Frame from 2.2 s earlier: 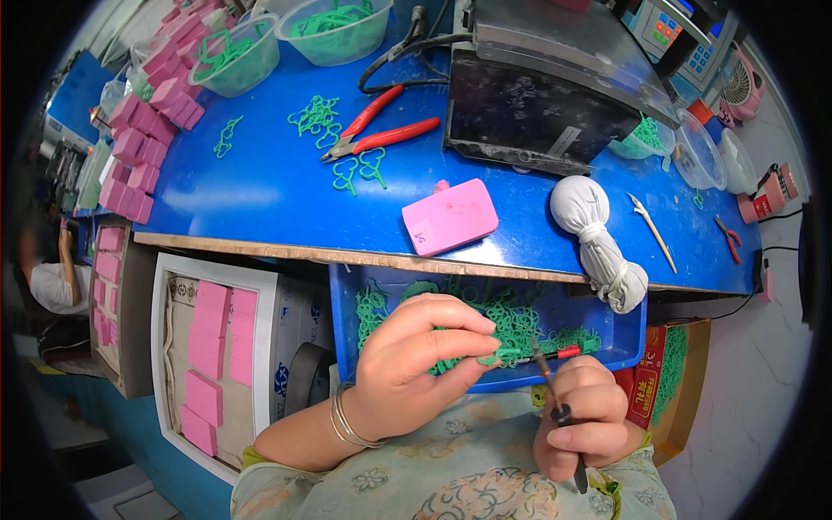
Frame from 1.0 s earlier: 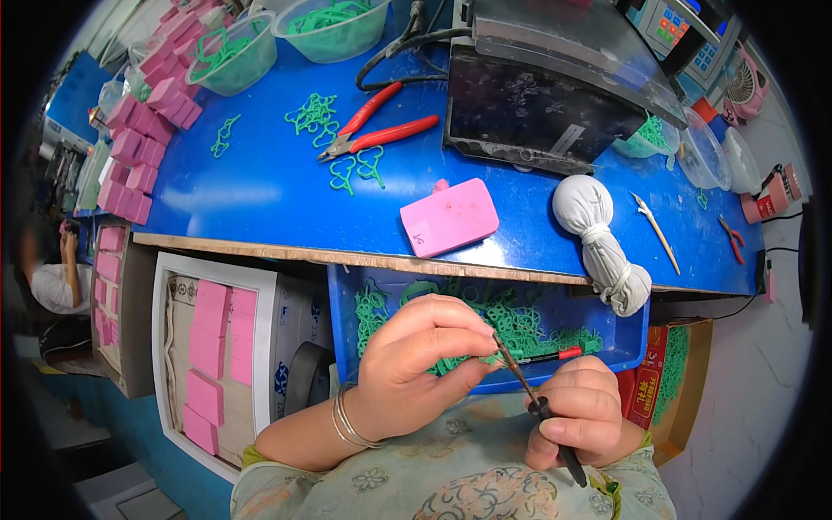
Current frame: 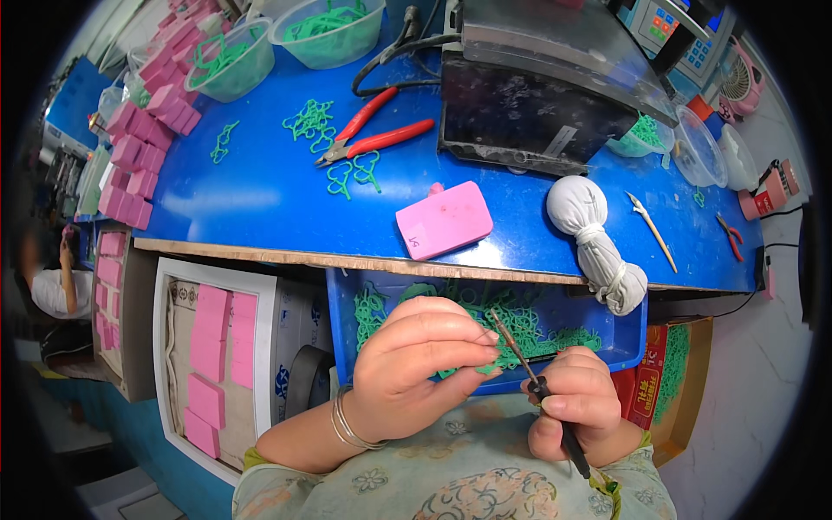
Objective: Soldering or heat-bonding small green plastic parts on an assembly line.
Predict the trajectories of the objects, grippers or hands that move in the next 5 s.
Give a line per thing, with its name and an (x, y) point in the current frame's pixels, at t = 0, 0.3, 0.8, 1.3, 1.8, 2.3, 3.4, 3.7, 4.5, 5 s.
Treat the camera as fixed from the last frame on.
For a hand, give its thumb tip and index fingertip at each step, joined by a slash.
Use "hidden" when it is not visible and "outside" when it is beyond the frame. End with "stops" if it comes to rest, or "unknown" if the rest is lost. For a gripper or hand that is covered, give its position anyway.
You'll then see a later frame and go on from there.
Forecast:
black-handled soldering iron: (539, 390) (586, 369) (563, 341) (576, 359) (587, 333) (583, 340) (541, 336) (553, 336) (570, 335) (551, 418)
small green plastic loop part: (487, 365) (485, 365) (507, 362) (508, 355) (523, 331) hidden hidden hidden hidden hidden
small green plastic loop part: (339, 179) (339, 179) (339, 179) (339, 179) (339, 179) (342, 175) (479, 354) (493, 353) (502, 352) (492, 348)
left hand: (485, 368)/(489, 353) (481, 366)/(487, 352) (496, 384)/(496, 362) (493, 386)/(490, 368) (424, 306)/(406, 304) (339, 192)/(316, 184) (472, 368)/(472, 319) (475, 373)/(478, 343) (480, 371)/(482, 345) (478, 365)/(471, 340)
right hand: (522, 415)/(549, 399) (529, 408)/(541, 387) (506, 378)/(517, 356) (512, 384)/(518, 365) (531, 362)/(545, 346) (525, 372)/(542, 357) (491, 369)/(506, 352) (498, 367)/(515, 352) (504, 374)/(525, 348) (526, 474)/(542, 434)

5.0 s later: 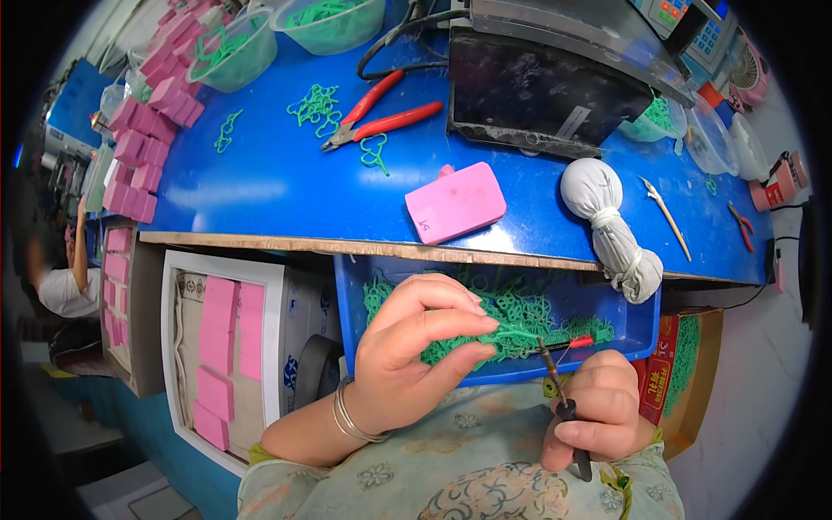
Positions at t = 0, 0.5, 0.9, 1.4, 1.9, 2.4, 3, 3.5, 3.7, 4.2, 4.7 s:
black-handled soldering iron: (566, 409) (550, 411) (549, 411) (547, 412) (547, 410) (596, 366) (573, 346) (563, 332) (561, 331) (541, 325) (524, 330)
small green plastic loop part: (507, 335) (497, 328) (502, 334) (501, 337) (503, 337) (506, 337) (514, 345) (510, 347) (509, 346) (507, 347) (503, 358)
right hand: (539, 467)/(557, 427) (521, 465)/(539, 431) (519, 465)/(534, 434) (518, 466)/(532, 433) (518, 464)/(532, 430) (530, 418)/(545, 382) (513, 378)/(529, 353) (517, 358)/(531, 336) (516, 356)/(529, 335) (508, 351)/(513, 327) (498, 357)/(501, 332)

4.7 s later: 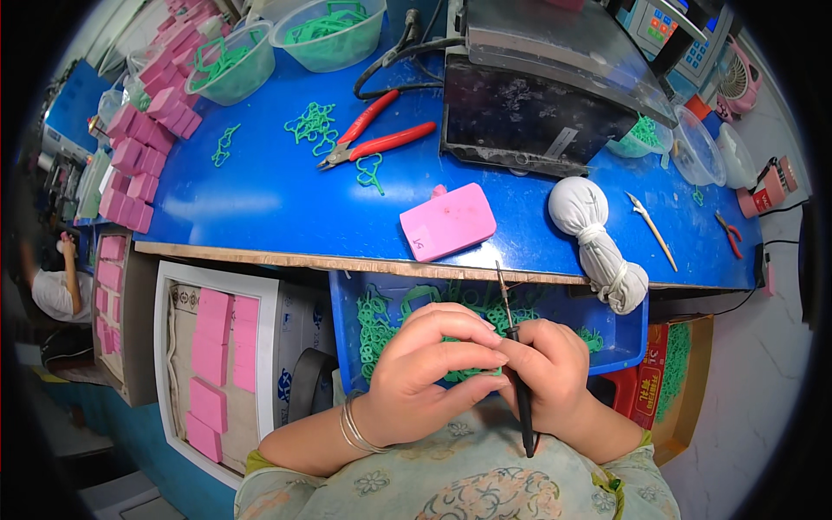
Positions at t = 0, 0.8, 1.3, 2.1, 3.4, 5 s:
black-handled soldering iron: (514, 342) (528, 352) (553, 356) (548, 362) (561, 425) (543, 424)
left hand: (495, 383)/(497, 357) (484, 386)/(489, 349) (478, 379)/(481, 351) (490, 387)/(493, 353) (479, 371)/(483, 348) (482, 372)/(490, 352)
right hand: (489, 368)/(491, 345) (503, 382)/(507, 361) (511, 388)/(521, 368) (497, 385)/(514, 367) (548, 476)/(555, 438) (533, 473)/(542, 435)

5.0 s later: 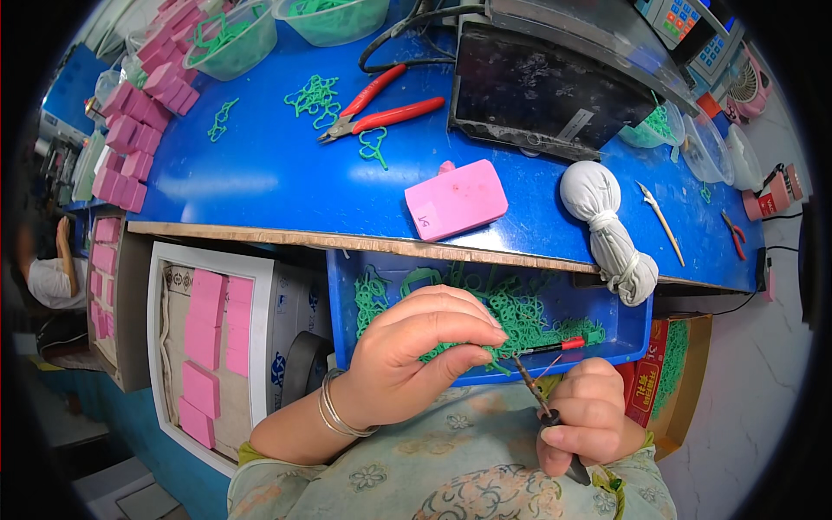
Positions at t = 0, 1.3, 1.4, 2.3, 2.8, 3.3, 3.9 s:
black-handled soldering iron: (550, 419) (554, 345) (559, 353) (561, 350) (560, 347) (559, 343) (545, 337)
small green plastic loop part: (493, 357) (505, 360) (508, 377) (514, 363) (512, 364) (509, 357) (501, 359)
left hand: (488, 361)/(497, 340) (497, 375)/(495, 340) (489, 366)/(473, 312) (505, 385)/(506, 341) (503, 380)/(503, 349) (501, 377)/(498, 345) (500, 386)/(499, 349)
right hand: (538, 469)/(548, 430) (511, 380)/(521, 357) (515, 389)/(523, 367) (515, 383)/(528, 360) unknown

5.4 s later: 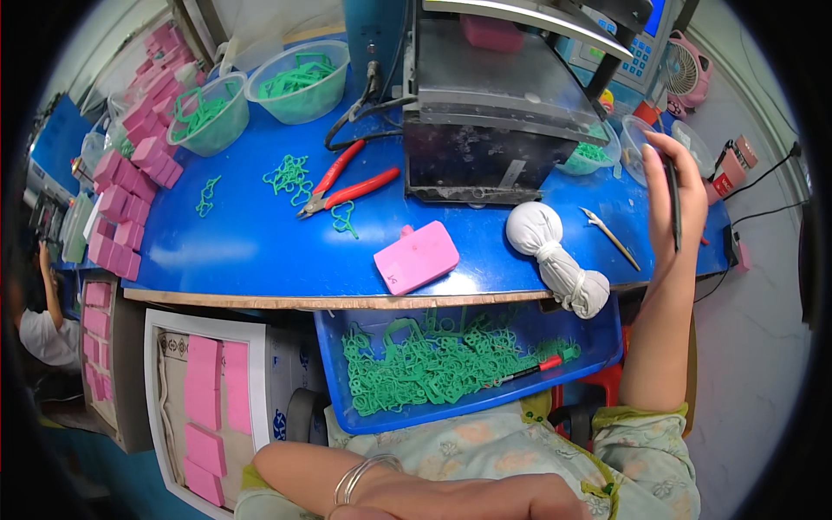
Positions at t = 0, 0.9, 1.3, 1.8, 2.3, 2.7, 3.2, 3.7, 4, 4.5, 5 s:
black-handled soldering iron: (671, 175) (567, 329) (551, 332) (523, 333) (488, 352) (508, 350) (509, 346) (526, 352) (529, 357) (508, 345) (515, 343)
small green plastic loop part: (343, 218) (343, 218) (341, 222) (392, 271) (448, 371) (459, 399) (465, 371) (472, 375) (472, 373) (468, 361) (467, 363)
left hand: (292, 488)/outside (339, 242)/(335, 223) (339, 248)/(331, 233) (373, 296)/(374, 289) (454, 381)/(430, 343) (454, 390)/(460, 380) (466, 391)/(462, 359) (464, 389)/(462, 361) (459, 385)/(460, 358) stops
right hand: (646, 151)/(649, 141) (530, 376)/(534, 344) (517, 375)/(517, 350) (484, 369)/(494, 348) (468, 380)/(472, 364) (478, 384)/(489, 368) (479, 381)/(488, 367) (481, 387)/(500, 374) (478, 392)/(499, 379) (472, 372)/(484, 355) (474, 375)/(486, 357)

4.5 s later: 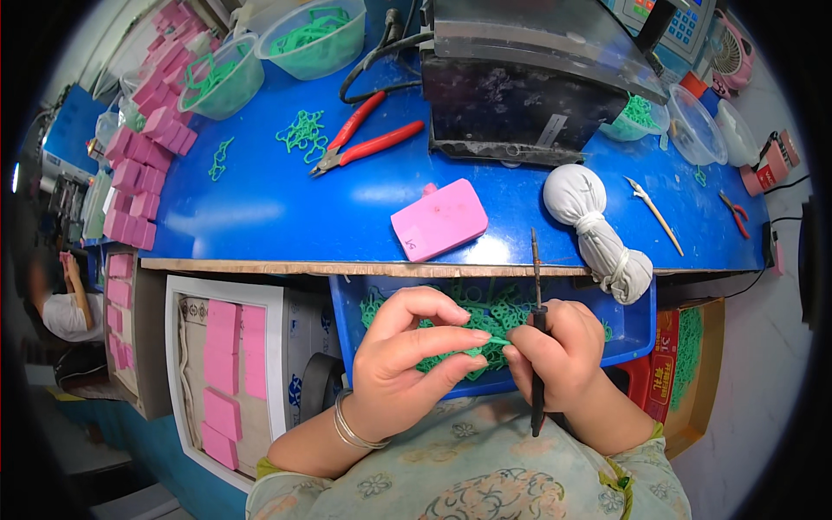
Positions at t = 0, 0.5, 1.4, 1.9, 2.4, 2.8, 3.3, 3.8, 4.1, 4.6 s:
black-handled soldering iron: (539, 324) (547, 323) (528, 323) (523, 321) (547, 336) (543, 338) (536, 332) (527, 332) (537, 330) (540, 344)
small green plastic loop part: (493, 342) (492, 344) (493, 353) (491, 348) (505, 358) (504, 371) (507, 367) (503, 367) (501, 353) (493, 362)
left hand: (477, 365)/(481, 336) (475, 360)/(478, 334) (484, 371)/(484, 341) (493, 376)/(493, 351) (490, 391)/(486, 327) (489, 390)/(491, 360) (495, 392)/(491, 361) (494, 391)/(493, 360) (493, 380)/(490, 340) (489, 376)/(488, 343)
right hand: (497, 351)/(512, 334) (499, 354)/(513, 336) (494, 351)/(501, 333) (491, 351)/(492, 330) (521, 374)/(527, 359) (514, 376)/(520, 362) (510, 365)/(513, 351) (504, 361)/(505, 349) (507, 362)/(513, 347) (500, 377)/(511, 366)

